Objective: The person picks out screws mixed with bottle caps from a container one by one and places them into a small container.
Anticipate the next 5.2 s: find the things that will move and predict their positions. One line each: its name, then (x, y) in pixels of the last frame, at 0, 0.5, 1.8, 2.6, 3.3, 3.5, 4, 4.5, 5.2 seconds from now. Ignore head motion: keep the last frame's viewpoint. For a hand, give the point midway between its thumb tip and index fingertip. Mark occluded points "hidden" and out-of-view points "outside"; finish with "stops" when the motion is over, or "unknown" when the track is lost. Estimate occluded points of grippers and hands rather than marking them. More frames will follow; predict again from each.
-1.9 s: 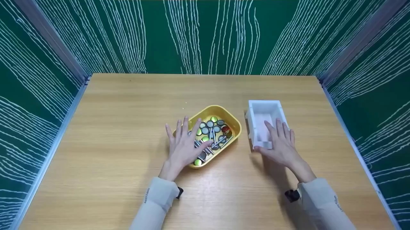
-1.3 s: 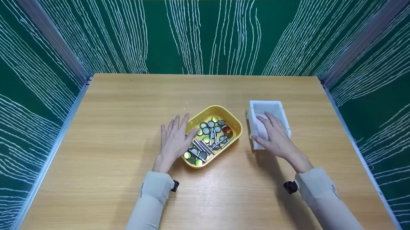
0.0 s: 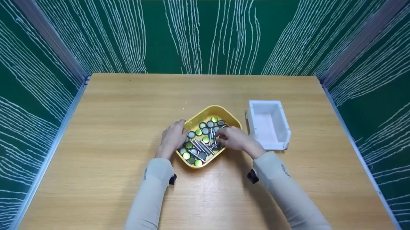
silver screw: hidden hidden (209, 140) (216, 127) (240, 108) (249, 104) (261, 106) (259, 120) (260, 124)
right hand: (224, 138) (228, 141) (220, 141) (227, 130) (251, 112) (260, 107) (272, 109) (268, 121) (269, 123)

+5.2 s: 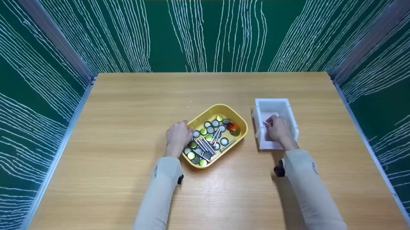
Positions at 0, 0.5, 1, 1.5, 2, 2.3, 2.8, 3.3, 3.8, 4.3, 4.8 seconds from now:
silver screw: (267, 123) (266, 120) (268, 113) stops
right hand: (276, 122) (277, 118) (278, 103) (242, 109) (221, 129) (218, 136) (222, 141) (223, 141) (223, 139) (221, 138) (225, 131)

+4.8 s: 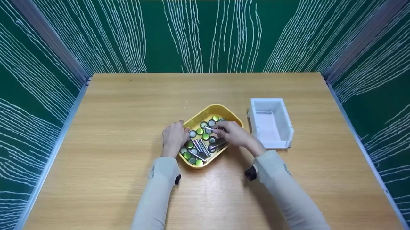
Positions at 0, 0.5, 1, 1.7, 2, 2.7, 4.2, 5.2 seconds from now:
silver screw: (209, 129) (222, 117) (244, 108) (262, 112) (260, 121) stops
right hand: (221, 131) (233, 120) (254, 110) (270, 114) (267, 119) (273, 119) (235, 121) (227, 141)

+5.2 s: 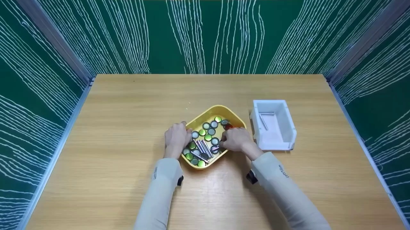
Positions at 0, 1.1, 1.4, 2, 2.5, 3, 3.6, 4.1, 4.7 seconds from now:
silver screw: (217, 148) (217, 149) (215, 142) (213, 142) (212, 144) (212, 136) (221, 121) (236, 109) (260, 103)
right hand: (229, 142) (234, 143) (233, 141) (228, 143) (224, 145) (224, 137) (230, 125) (245, 114) (266, 107)

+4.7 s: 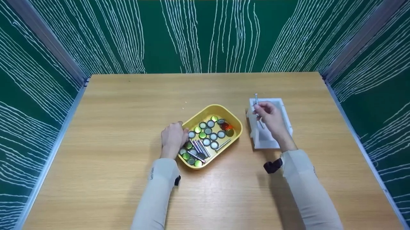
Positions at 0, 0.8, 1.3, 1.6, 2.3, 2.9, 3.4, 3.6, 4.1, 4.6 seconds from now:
silver screw: (256, 101) (266, 116) (261, 118) stops
right hand: (263, 105) (271, 121) (271, 121) (271, 121) (268, 105) (233, 116) (212, 141) (207, 150) (209, 158) (207, 158)

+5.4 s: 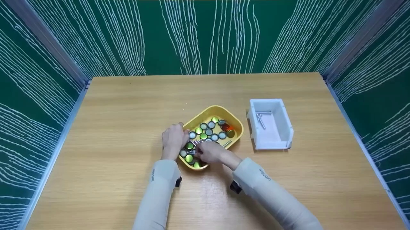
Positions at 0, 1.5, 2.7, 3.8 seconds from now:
silver screw: (193, 152) (213, 126) (263, 101) (266, 120)
right hand: (205, 155) (225, 127) (271, 105) (278, 126)

